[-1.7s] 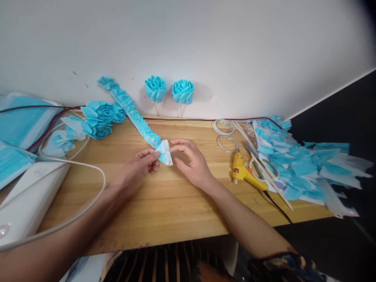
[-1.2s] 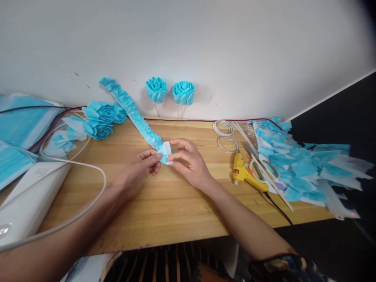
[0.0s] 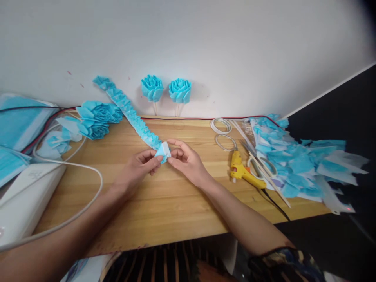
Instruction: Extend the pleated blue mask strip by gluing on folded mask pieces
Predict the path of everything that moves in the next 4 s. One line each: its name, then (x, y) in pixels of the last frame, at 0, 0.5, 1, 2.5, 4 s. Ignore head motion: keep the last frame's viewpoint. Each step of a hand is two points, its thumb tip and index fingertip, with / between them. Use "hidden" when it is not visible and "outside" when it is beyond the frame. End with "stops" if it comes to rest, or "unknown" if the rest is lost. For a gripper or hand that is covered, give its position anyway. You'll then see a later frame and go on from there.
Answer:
small folded blue and white mask piece: (163, 152) (163, 153) (162, 153) (167, 164) (189, 155)
left hand: (165, 157)/(161, 164) (164, 158)/(160, 164) (165, 161)/(161, 165) (166, 161)/(159, 170) (166, 166)/(165, 172)
right hand: (167, 160)/(167, 142) (167, 160)/(166, 144) (169, 159)/(165, 144) (172, 153)/(168, 150) (199, 156)/(191, 146)

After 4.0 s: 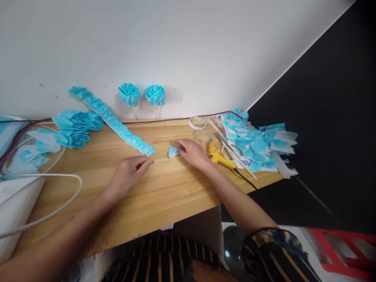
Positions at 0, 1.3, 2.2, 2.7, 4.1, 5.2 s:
small folded blue and white mask piece: (173, 151) (166, 168) (167, 167) (166, 166) (165, 169) (151, 153)
left hand: (151, 161)/(151, 168) (157, 169)/(167, 168) (153, 170)/(162, 172) (151, 165)/(159, 169) (155, 161)/(159, 159) (149, 154)/(150, 163)
right hand: (181, 150)/(173, 142) (179, 166)/(168, 166) (182, 161)/(171, 160) (183, 158)/(174, 157) (170, 161)/(166, 163) (156, 160)/(155, 161)

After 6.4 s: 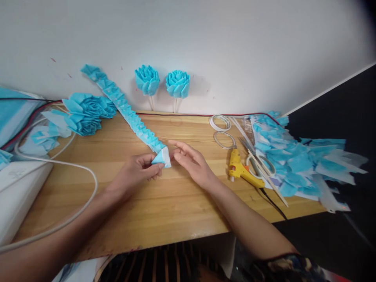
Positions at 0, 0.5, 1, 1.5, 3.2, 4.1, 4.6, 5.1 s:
yellow hot glue gun: (240, 170) (240, 170) (240, 170) (240, 170) hidden (200, 173) (198, 175) (204, 176)
right hand: (173, 156)/(167, 143) (212, 154)/(206, 147) (170, 169)/(165, 144) (167, 161)/(162, 142) unknown

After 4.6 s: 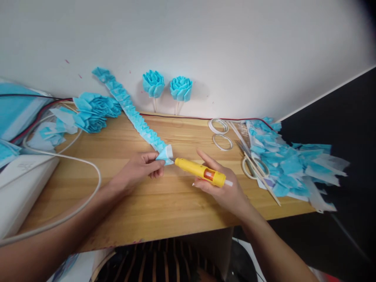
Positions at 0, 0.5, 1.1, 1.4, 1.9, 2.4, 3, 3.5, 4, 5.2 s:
yellow hot glue gun: (199, 171) (204, 171) (222, 163) stops
left hand: (167, 163)/(162, 171) (166, 160)/(161, 170) (169, 165)/(161, 175) (170, 170)/(162, 177) (171, 163)/(160, 176) (163, 154)/(160, 166) (164, 155)/(161, 166) (161, 153)/(159, 153) (160, 152)/(160, 160) unknown
right hand: (192, 181)/(196, 149) (202, 175)/(209, 149) (199, 164)/(198, 134) (168, 162)/(164, 133) (170, 155)/(164, 134) (178, 158)/(171, 137) (172, 159)/(167, 140) (171, 160)/(166, 142) (172, 160)/(166, 143) (173, 163)/(166, 144)

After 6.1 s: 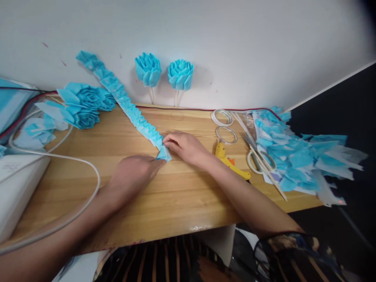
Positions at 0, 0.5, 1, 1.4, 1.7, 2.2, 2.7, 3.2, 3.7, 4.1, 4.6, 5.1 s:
small folded blue and white mask piece: (164, 154) (165, 154) (165, 154) (166, 155) (166, 156) (168, 159) stops
right hand: (166, 143)/(163, 146) (167, 142)/(164, 146) (168, 145)/(165, 148) (170, 147)/(167, 150) (175, 147)/(167, 143) (174, 153)/(167, 146) (174, 157)/(165, 154) (173, 157)/(165, 156) (177, 159)/(170, 156) (178, 159)/(171, 157) (184, 154)/(174, 149) (180, 150)/(171, 147)

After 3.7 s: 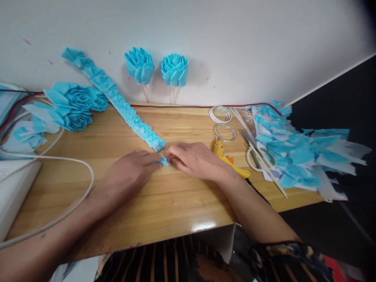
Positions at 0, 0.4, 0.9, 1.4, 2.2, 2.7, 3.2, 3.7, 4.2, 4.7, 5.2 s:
small folded blue and white mask piece: (164, 161) (164, 163) (164, 161) (163, 161) (161, 152) (160, 152) (160, 154) (161, 159) (165, 161) (166, 153) (163, 154)
left hand: (153, 168)/(165, 169) (157, 163)/(163, 163) (156, 163)/(160, 167) (149, 158)/(157, 162) (149, 148)/(154, 147) (157, 157)/(157, 162) (161, 161)/(158, 165) (160, 163)/(151, 170) (160, 165)/(152, 172) (162, 160)/(164, 163) (163, 162)/(158, 168)
right hand: (174, 159)/(166, 156) (175, 159)/(168, 157) (180, 154)/(170, 149) (176, 150)/(167, 147) (165, 150)/(170, 150) (172, 140)/(167, 145) (162, 154)/(159, 139) (162, 156)/(156, 142) (164, 150)/(158, 136) (167, 154)/(160, 134) (164, 157)/(157, 135)

